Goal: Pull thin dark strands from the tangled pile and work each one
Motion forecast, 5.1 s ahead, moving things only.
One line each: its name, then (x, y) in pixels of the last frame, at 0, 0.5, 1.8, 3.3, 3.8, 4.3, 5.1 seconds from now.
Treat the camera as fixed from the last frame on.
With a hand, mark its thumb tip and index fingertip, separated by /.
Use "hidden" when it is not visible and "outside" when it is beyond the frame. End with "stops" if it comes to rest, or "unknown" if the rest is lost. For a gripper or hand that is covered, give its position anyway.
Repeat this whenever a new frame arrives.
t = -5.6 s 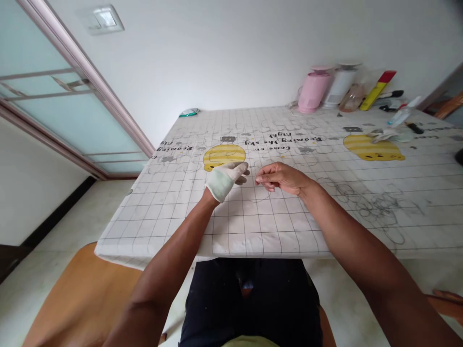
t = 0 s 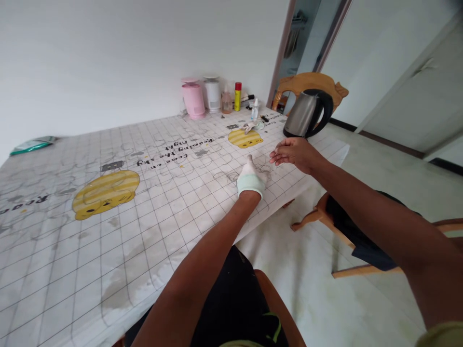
tangled pile of thin dark strands: hidden (254, 181) (255, 177) (264, 174) (259, 169) (252, 175) (265, 168)
right hand: (269, 149)/(277, 150) (266, 149)/(275, 149) (261, 163)/(259, 163) (282, 155)/(283, 155) (265, 154)/(267, 155) (258, 163)/(265, 163) (261, 154)/(263, 155)

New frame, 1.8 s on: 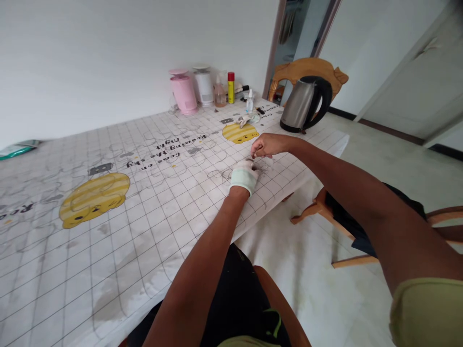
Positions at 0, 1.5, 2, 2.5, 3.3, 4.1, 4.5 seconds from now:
tangled pile of thin dark strands: (252, 173) (260, 170) (255, 165) (248, 171) (262, 163) (280, 154) (275, 156)
left hand: (257, 171)/(257, 169) (255, 159)/(262, 156) (233, 155)/(242, 149) (223, 151)/(237, 149) (128, 186)/(148, 198) (117, 194)/(138, 206) (121, 191)/(140, 192)
right hand: (256, 159)/(254, 160) (278, 150)/(279, 150) (259, 150)/(262, 151) (254, 160)/(261, 159) (256, 150)/(258, 151) (254, 149)/(261, 149) (181, 157)/(187, 159)

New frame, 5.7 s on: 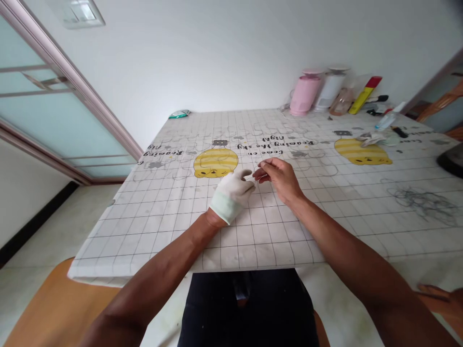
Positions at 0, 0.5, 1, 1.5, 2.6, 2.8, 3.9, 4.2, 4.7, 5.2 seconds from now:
thin dark strand: (254, 179) (253, 170) (249, 175) (256, 177) (256, 175) stops
left hand: (252, 185)/(252, 190) (238, 167)/(243, 170) (245, 168)/(249, 170) (254, 179)/(259, 184) (248, 183)/(253, 176) (250, 186)/(254, 177) (252, 184)/(256, 174) (251, 181)/(253, 171) stops
right hand: (258, 163)/(259, 168) (264, 158)/(264, 172) (250, 172)/(251, 182) (254, 174)/(260, 185) (260, 175)/(261, 183) (263, 175)/(263, 185) (267, 173)/(257, 176) (265, 173)/(259, 165) (264, 171)/(256, 173) (262, 173)/(254, 175)

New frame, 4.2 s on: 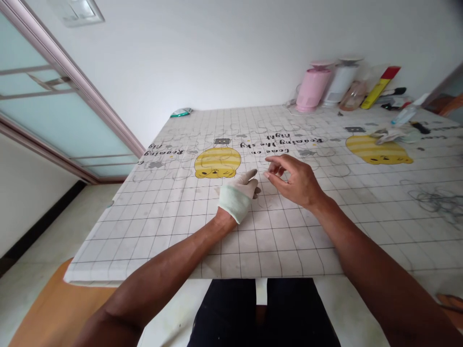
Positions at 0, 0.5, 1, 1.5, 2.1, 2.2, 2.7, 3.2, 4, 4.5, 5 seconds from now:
thin dark strand: (260, 173) (261, 171) (260, 172) (262, 173) (255, 182) (258, 180) (261, 184) (255, 181) (254, 186) (253, 189) (252, 193)
left hand: (254, 181)/(256, 171) (257, 180)/(260, 173) (256, 180)/(259, 172) (257, 178)/(260, 174) (253, 174)/(257, 174) (255, 173)/(259, 178) (267, 187)/(268, 195) (250, 187)/(248, 193) (247, 172)/(249, 175) (252, 182)/(241, 187) (254, 187)/(247, 192)
right hand: (269, 174)/(263, 165) (269, 172)/(260, 174) (267, 174)/(258, 176) (269, 167)/(266, 168) (256, 184)/(257, 187) (258, 180)/(260, 184) (259, 180)/(260, 183) (262, 180)/(263, 184) (259, 189)/(259, 192) (259, 194)/(256, 202) (258, 199)/(256, 209)

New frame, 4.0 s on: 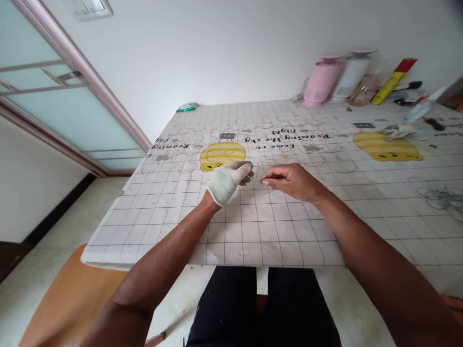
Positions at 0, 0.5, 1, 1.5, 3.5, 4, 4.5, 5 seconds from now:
thin dark strand: (258, 178) (257, 182) (256, 185) (260, 168) (259, 177) (255, 180) (260, 169) (260, 168)
left hand: (251, 165)/(253, 168) (256, 175)/(245, 179) (258, 179)/(251, 184) (256, 166)/(255, 183) unknown
right hand: (263, 182)/(262, 184) (263, 186)/(259, 194) (262, 190)/(259, 201) (271, 170)/(264, 172) (265, 180)/(261, 186) (260, 184)/(258, 192) (268, 170)/(263, 166) (268, 169)/(260, 169)

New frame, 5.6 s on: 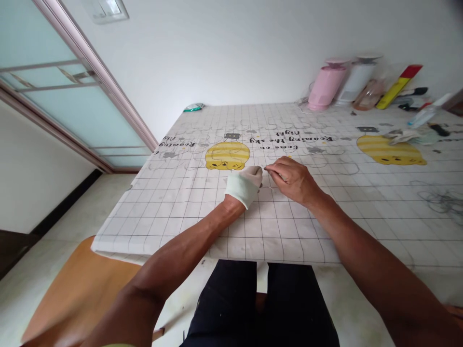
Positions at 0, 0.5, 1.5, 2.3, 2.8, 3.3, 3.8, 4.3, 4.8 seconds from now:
thin dark strand: (263, 169) (258, 174) (269, 166) (268, 169) (199, 187) (150, 183) (150, 179) hidden hidden
left hand: (258, 171)/(260, 181) (250, 161)/(255, 170) (261, 172)/(261, 176) (179, 192)/(189, 192) (183, 224)/(191, 221) (187, 227)/(193, 230) (188, 228)/(193, 230) (185, 221)/(193, 219) unknown
right hand: (271, 171)/(265, 172) (264, 177)/(262, 185) (273, 165)/(269, 170) (268, 170)/(267, 171) (197, 187)/(204, 192) (150, 183)/(150, 186) (149, 178)/(152, 181) (275, 217)/(279, 225) outside

